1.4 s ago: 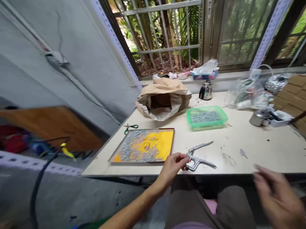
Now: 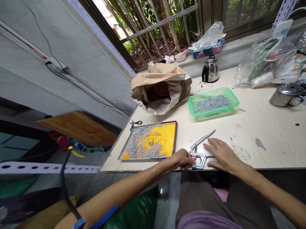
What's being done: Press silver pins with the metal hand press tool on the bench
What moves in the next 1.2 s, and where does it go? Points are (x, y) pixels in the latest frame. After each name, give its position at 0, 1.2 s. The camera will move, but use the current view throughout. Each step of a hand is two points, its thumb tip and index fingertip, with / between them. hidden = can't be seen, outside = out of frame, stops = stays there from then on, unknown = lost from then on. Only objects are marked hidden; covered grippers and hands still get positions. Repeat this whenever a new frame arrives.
left hand: (201, 163)/(189, 165) (200, 155)/(197, 151)
right hand: (209, 160)/(204, 147) (212, 157)/(211, 146)

